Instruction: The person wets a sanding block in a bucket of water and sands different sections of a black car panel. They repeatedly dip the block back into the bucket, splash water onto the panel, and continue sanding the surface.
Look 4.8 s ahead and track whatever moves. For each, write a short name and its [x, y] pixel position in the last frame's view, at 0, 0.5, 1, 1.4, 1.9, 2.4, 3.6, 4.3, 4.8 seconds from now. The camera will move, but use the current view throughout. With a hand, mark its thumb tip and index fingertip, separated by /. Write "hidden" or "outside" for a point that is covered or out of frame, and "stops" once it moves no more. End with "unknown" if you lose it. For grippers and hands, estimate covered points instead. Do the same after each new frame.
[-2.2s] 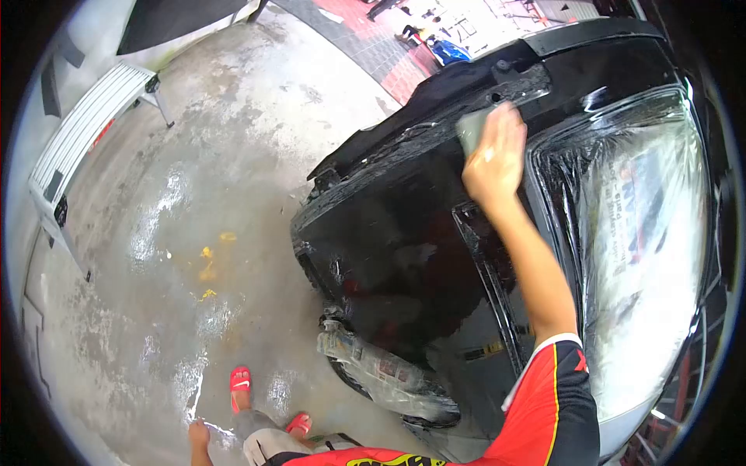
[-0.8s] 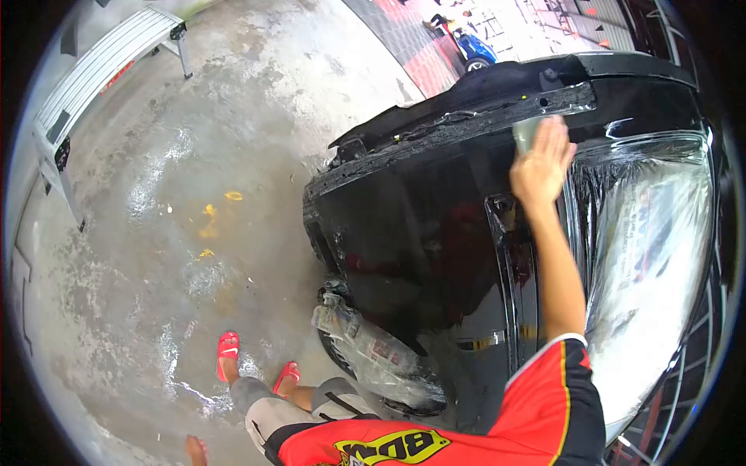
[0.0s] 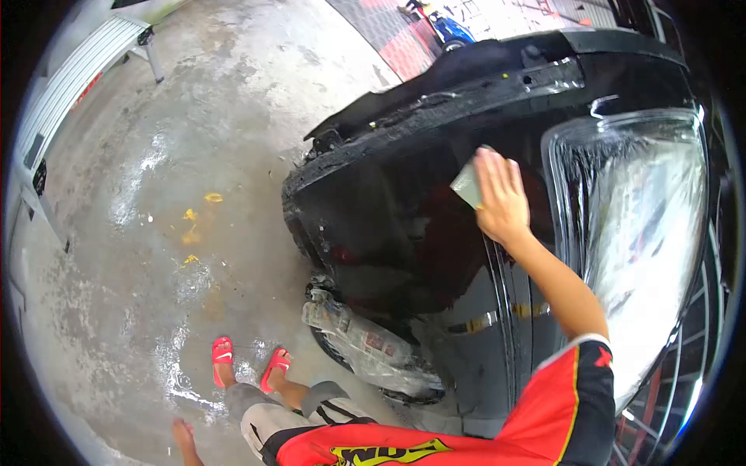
grey-green sanding block: [474, 183] [510, 179] [599, 81] [594, 97] [321, 300] [338, 405] [482, 237] [307, 39] [604, 83]
left hand: [173, 412]/[180, 413] [179, 414]/[187, 420] [171, 374]/[176, 377] [172, 371]/[176, 373] [291, 354]/[299, 349] [336, 401]/[339, 402] [492, 239]/[489, 245] [310, 33]/[300, 69] [605, 94]/[608, 63]
right hand: [481, 194]/[476, 152] [517, 194]/[524, 152] [589, 86]/[619, 78] [583, 107]/[611, 90] [306, 313]/[301, 326] [345, 410]/[337, 408] [551, 245]/[549, 237] [564, 52]/[595, 52] [522, 211]/[540, 194]

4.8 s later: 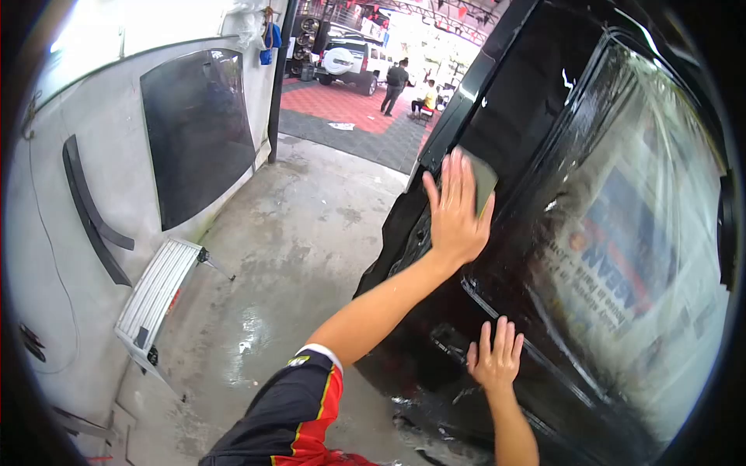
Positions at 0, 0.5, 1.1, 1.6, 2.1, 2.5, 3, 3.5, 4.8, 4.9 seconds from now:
grey-green sanding block: [476, 181] [478, 204] [513, 152] [554, 60] [563, 48] [559, 77] [565, 60] [590, 80] [557, 131] [554, 136]
left hand: [487, 189]/[465, 153] [475, 223]/[462, 175] [518, 163]/[499, 108] [561, 70]/[535, 28] [573, 57]/[545, 21] [564, 92]/[546, 49] [569, 82]/[570, 44] [588, 96]/[594, 59] [578, 111]/[581, 70] [549, 158]/[557, 114]

